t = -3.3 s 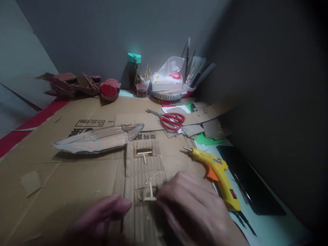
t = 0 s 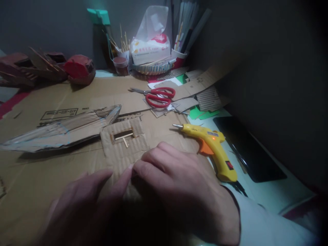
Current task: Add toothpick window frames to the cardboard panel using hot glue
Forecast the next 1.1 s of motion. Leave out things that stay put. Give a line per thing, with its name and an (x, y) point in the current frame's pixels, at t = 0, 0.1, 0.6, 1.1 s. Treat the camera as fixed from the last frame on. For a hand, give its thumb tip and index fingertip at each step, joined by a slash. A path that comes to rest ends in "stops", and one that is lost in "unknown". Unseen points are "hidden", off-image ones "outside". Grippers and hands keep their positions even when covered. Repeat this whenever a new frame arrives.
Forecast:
right hand: (145, 174)/(143, 182) (144, 174)/(140, 179) (145, 176)/(144, 176) (164, 166)/(154, 163)

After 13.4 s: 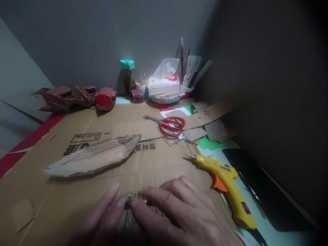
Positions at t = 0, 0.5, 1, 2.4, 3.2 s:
corrugated cardboard panel with window cutouts: (130, 217) (130, 214) (131, 234) (134, 245) outside
right hand: (150, 207)/(132, 199) (143, 228)/(137, 213) outside/(132, 208) outside/(158, 233) outside/(142, 222)

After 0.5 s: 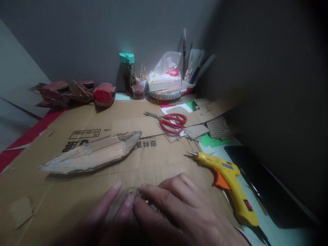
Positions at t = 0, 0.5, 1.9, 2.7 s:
corrugated cardboard panel with window cutouts: (131, 212) (132, 233) (135, 245) outside
right hand: (144, 227)/(137, 210) outside/(132, 206) outside/(160, 233) outside/(143, 221)

